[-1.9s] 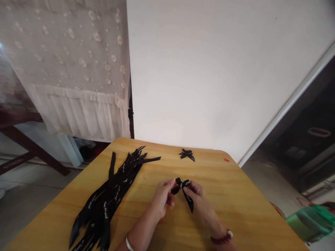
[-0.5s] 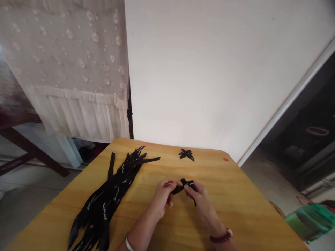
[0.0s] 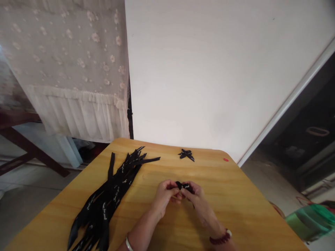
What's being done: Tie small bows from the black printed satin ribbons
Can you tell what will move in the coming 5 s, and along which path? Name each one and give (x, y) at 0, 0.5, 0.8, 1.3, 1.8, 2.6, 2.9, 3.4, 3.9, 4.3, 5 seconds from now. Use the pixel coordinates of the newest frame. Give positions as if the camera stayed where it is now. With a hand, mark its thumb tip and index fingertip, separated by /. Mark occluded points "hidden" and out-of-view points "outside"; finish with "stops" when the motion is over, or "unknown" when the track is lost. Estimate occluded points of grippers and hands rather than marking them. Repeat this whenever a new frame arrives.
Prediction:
black printed ribbon bow: (183, 186) (184, 186) (184, 187) (180, 187) (181, 187) (179, 185) (178, 186) (184, 197) (185, 198) (177, 189) (179, 189)
left hand: (181, 189)/(178, 188) (181, 189)/(178, 190) (181, 188)/(177, 188) (180, 186)/(176, 187) (180, 187)/(177, 186) (179, 185)/(175, 187) (178, 185)/(174, 184) (186, 197)/(185, 197) (186, 195)/(185, 197) (177, 185)/(175, 186) (178, 181)/(178, 187)
right hand: (181, 188)/(181, 188) (182, 188)/(183, 191) (182, 188)/(183, 191) (180, 189)/(181, 191) (182, 186)/(184, 193) (181, 191)/(183, 195) (180, 194)/(180, 197) (183, 191)/(184, 194) (182, 189)/(185, 193) (185, 182)/(186, 188) (181, 186)/(184, 192)

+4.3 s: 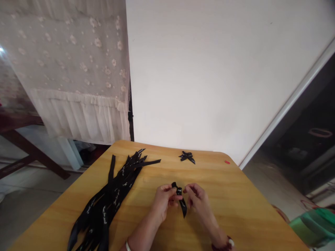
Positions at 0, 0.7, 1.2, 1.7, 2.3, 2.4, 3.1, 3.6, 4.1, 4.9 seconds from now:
black printed ribbon bow: (178, 192) (180, 193) (179, 194) (182, 194) (181, 190) (182, 190) (186, 190) (188, 188) (181, 189) (182, 191)
left hand: (179, 188)/(176, 189) (179, 184)/(179, 190) (175, 182)/(175, 192) (182, 191)/(179, 191) (177, 184)/(177, 190) (177, 184)/(177, 188) (175, 185)/(177, 189) (174, 186)/(173, 184) (182, 191)/(179, 190) (181, 188)/(178, 188)
right hand: (186, 186)/(187, 192) (182, 189)/(186, 196) (181, 191)/(187, 198) (184, 189)/(189, 196) (183, 190)/(186, 195) (184, 189)/(187, 194) (187, 188)/(189, 190) (189, 187)/(190, 189) (184, 190)/(184, 189) (191, 183)/(190, 189)

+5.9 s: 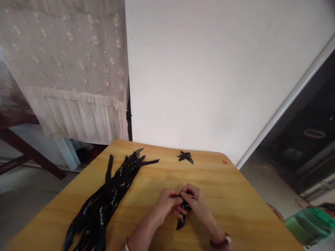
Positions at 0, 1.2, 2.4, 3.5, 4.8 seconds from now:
black printed ribbon bow: (184, 202) (179, 192) (178, 185) (180, 190) (179, 194)
left hand: (185, 199)/(187, 200) (180, 189)/(175, 191) (180, 189)/(180, 184) (178, 190)/(176, 186) (181, 193)/(178, 194)

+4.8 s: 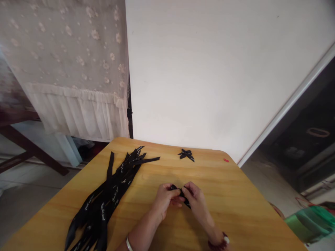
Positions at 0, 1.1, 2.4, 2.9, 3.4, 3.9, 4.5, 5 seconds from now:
black printed ribbon bow: (180, 192) (183, 187) (176, 185) (175, 184) (175, 185) (176, 185) (179, 188) (182, 187)
left hand: (181, 191)/(179, 191) (180, 189)/(180, 191) (177, 183)/(173, 184) (179, 186)/(176, 184) (178, 186)/(176, 186) (178, 188)/(176, 184) (181, 190)/(176, 186) (178, 185)/(177, 189)
right hand: (183, 187)/(185, 193) (186, 185)/(186, 189) (184, 185)/(183, 184) (179, 190)/(179, 194) (178, 190)/(180, 196) (180, 191)/(181, 196) unknown

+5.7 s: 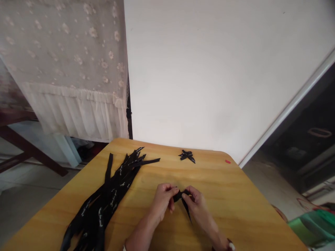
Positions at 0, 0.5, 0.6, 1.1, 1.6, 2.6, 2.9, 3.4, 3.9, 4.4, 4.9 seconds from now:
black printed ribbon bow: (181, 195) (181, 192) (182, 191) (178, 188) (177, 187) (181, 193) (181, 193) (181, 200) (181, 192) stops
left hand: (179, 187)/(177, 193) (183, 194)/(180, 194) (184, 195)/(180, 194) (180, 189)/(177, 191) (177, 187)/(173, 188) (182, 192)/(181, 194) (182, 191)/(180, 193) (188, 201)/(181, 193) (182, 193)/(180, 190) stops
right hand: (181, 192)/(184, 198) (182, 190)/(185, 195) (182, 190)/(185, 195) (182, 191)/(180, 193) (181, 196)/(183, 199) (182, 190)/(184, 196) (182, 190)/(184, 196) (180, 193)/(180, 198) (190, 185)/(185, 192) (183, 191)/(185, 199) (184, 190)/(185, 199)

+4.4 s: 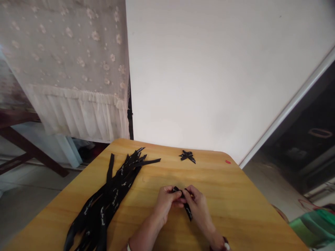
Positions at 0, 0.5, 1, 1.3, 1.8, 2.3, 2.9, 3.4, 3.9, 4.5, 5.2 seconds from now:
black printed ribbon bow: (182, 195) (182, 194) (181, 190) (182, 191) (184, 189) (182, 189) (180, 188) (182, 191) (182, 192) (182, 192) (183, 188)
left hand: (184, 192)/(183, 193) (183, 191)/(181, 192) (182, 192)/(177, 188) (183, 192)/(178, 190) (178, 186)/(176, 185) (184, 192)/(181, 191) (182, 190)/(179, 191) (184, 192)/(181, 193) (183, 191)/(181, 194) (183, 189)/(181, 191) (180, 188)/(179, 187)

